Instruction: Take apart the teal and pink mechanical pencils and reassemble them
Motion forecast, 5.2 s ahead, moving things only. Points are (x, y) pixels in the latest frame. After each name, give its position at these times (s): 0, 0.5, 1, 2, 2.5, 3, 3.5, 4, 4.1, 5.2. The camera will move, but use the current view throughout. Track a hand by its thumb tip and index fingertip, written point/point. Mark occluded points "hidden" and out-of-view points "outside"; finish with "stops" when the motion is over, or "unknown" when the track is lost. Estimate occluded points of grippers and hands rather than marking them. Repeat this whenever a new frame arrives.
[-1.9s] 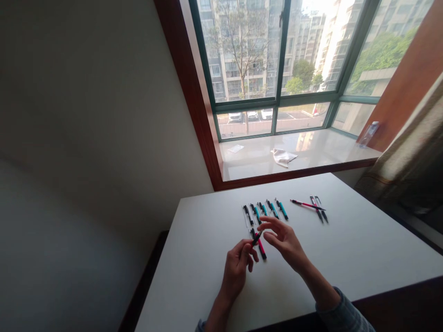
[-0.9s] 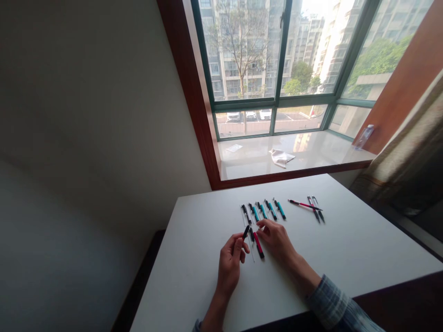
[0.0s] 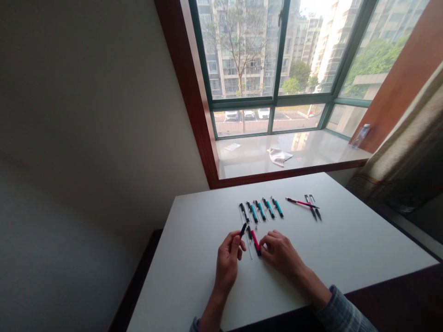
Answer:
pink pencil barrel with black clip: (239, 238) (242, 238) (246, 242) (245, 243) (243, 245) (244, 245) (244, 246) (244, 252) stops
black pencil grip: (243, 230) (246, 230) (252, 238) (247, 235) (245, 236) (245, 235) (245, 235) (243, 233) (241, 233) (265, 233)
left hand: (240, 235)/(244, 234) (244, 237)/(245, 234) (252, 243)/(250, 244) (247, 241)/(252, 242) (246, 241)/(251, 242) (244, 240)/(249, 242) (244, 240)/(250, 241) (243, 242)/(251, 250) (244, 242)/(251, 249) (245, 239)/(249, 243)
right hand: (265, 247)/(262, 250) (261, 241)/(259, 245) (251, 234)/(255, 237) (249, 234)/(250, 212) (247, 235)/(245, 216) (246, 237)/(243, 219) (247, 236)/(244, 218) (247, 234)/(241, 214) (245, 233)/(241, 211) (268, 240)/(258, 225)

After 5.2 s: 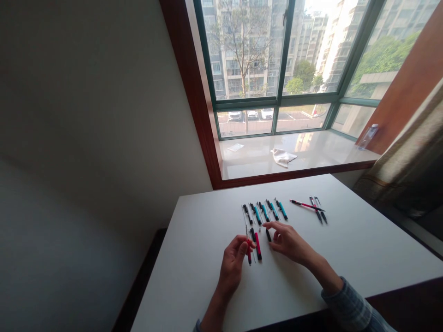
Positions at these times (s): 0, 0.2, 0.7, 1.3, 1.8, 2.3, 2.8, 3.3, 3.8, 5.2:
pink pencil barrel with black clip: (248, 253) (249, 253) (248, 252) (246, 248) (239, 249) (228, 245) (227, 245) (238, 250) (234, 246) (234, 245)
thin pencil refill tube: (246, 231) (246, 230) (246, 230) (260, 233) (260, 261) (265, 270) (264, 249) (264, 251) stops
left hand: (249, 241)/(253, 246) (248, 241)/(252, 245) (248, 240)/(252, 245) (252, 246)/(255, 250) (255, 249)/(255, 250) (243, 239)/(244, 241) (242, 239)/(242, 242) (255, 246)/(255, 256) (247, 241)/(251, 243) (248, 241)/(250, 245)
right hand: (272, 243)/(262, 228) (267, 239)/(259, 220) (265, 239)/(258, 224) (260, 232)/(257, 235) (251, 253)/(251, 253) (263, 266)/(263, 269) (261, 243)/(260, 245) (255, 256)/(250, 245) (262, 240)/(257, 231) (268, 253)/(262, 253)

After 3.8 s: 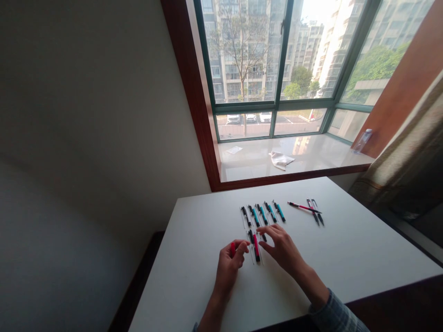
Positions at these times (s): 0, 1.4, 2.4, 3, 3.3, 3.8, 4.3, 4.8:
pink pencil barrel with black clip: (233, 247) (234, 247) (253, 250) (264, 238) (272, 227) (275, 239) (269, 242) (269, 246)
left hand: (247, 242)/(250, 244) (247, 242)/(250, 246) (250, 240)/(258, 236) (256, 239)/(254, 236) (256, 240)/(252, 236) (237, 232)/(232, 227) (240, 234)/(237, 230) (253, 240)/(252, 238)
right hand: (261, 241)/(256, 232) (267, 255)/(261, 255) (257, 262)/(259, 265) (275, 238)/(277, 231) (282, 228)/(283, 221) (281, 257)/(273, 259) (276, 252)/(268, 246) (268, 244)/(265, 240)

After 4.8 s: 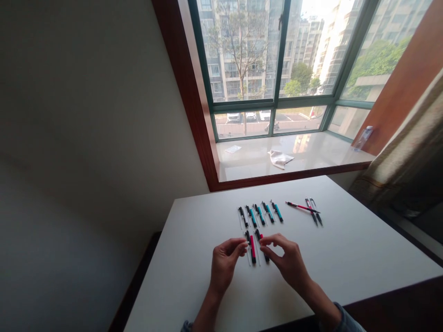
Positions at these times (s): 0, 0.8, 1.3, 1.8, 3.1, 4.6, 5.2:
pink pencil barrel with black clip: (303, 207) (303, 207) (303, 207) (303, 207) (250, 229) (243, 225) (240, 225)
black pencil grip: (291, 204) (291, 204) (291, 204) (291, 204) (260, 224) (252, 219) (247, 218)
small silver pencil tip: hidden hidden hidden hidden (264, 221) (256, 216) (264, 209)
left hand: (247, 244)/(247, 241) (244, 242)/(238, 228) (241, 239)/(238, 232) (240, 239)/(237, 234) (257, 232)/(260, 226) (251, 224)/(253, 221) (245, 219)/(247, 229)
right hand: (262, 248)/(260, 244) (260, 238)/(256, 237) (260, 244)/(253, 245) (265, 236)/(259, 235) (263, 219)/(265, 226) (257, 218)/(253, 217) (264, 212)/(263, 210)

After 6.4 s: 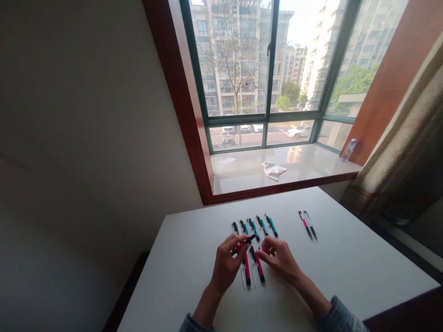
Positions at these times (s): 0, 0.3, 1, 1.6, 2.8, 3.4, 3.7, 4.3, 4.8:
pink pencil barrel with black clip: (242, 243) (243, 246) (243, 242) (243, 246) (243, 249) (239, 252) stops
black pencil grip: (251, 238) (251, 237) (250, 236) (249, 235) (246, 239) (240, 236) (243, 228) (267, 247) (268, 256)
left hand: (249, 246)/(251, 238) (255, 253)/(255, 248) (249, 245)/(252, 244) (247, 243)/(252, 244) (245, 244)/(250, 245) (238, 243)/(245, 246) (240, 243)/(248, 247) (242, 244)/(244, 243) (242, 243)/(244, 242)
right hand: (255, 253)/(263, 256) (252, 240)/(260, 255) (248, 239)/(247, 238) (249, 238)/(248, 223) (247, 237)/(246, 221) (240, 237)/(241, 222) (245, 229)/(246, 219) (265, 250)/(264, 244) (273, 264)/(262, 243)

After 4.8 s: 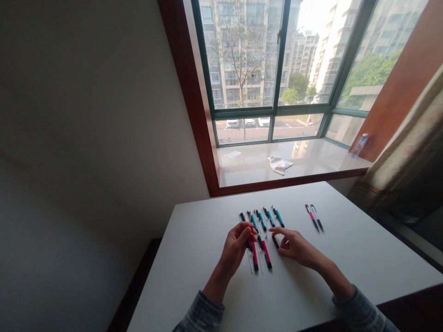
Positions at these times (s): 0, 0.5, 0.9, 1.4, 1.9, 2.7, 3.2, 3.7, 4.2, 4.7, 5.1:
thin pencil refill tube: (251, 219) (253, 219) (256, 221) (273, 216) (266, 239) (273, 256) (273, 256) (276, 261) (276, 261) (276, 261) hidden
left hand: (252, 228)/(253, 228) (253, 228)/(254, 227) (255, 229)/(258, 231) (261, 232)/(262, 233) (263, 235)/(263, 234) (256, 227)/(258, 233) (255, 227)/(259, 230) (266, 235)/(269, 243) (266, 238)/(269, 249) (252, 226)/(260, 226) (254, 228)/(264, 228)
right hand: (280, 249)/(269, 230) (274, 248)/(266, 225) (261, 231)/(257, 226) (277, 215)/(274, 215) (259, 242)/(264, 238) (270, 252)/(271, 255) (269, 251)/(270, 256) (270, 248)/(267, 235) (268, 245)/(266, 230) (270, 244)/(263, 236) (256, 251)/(259, 248)

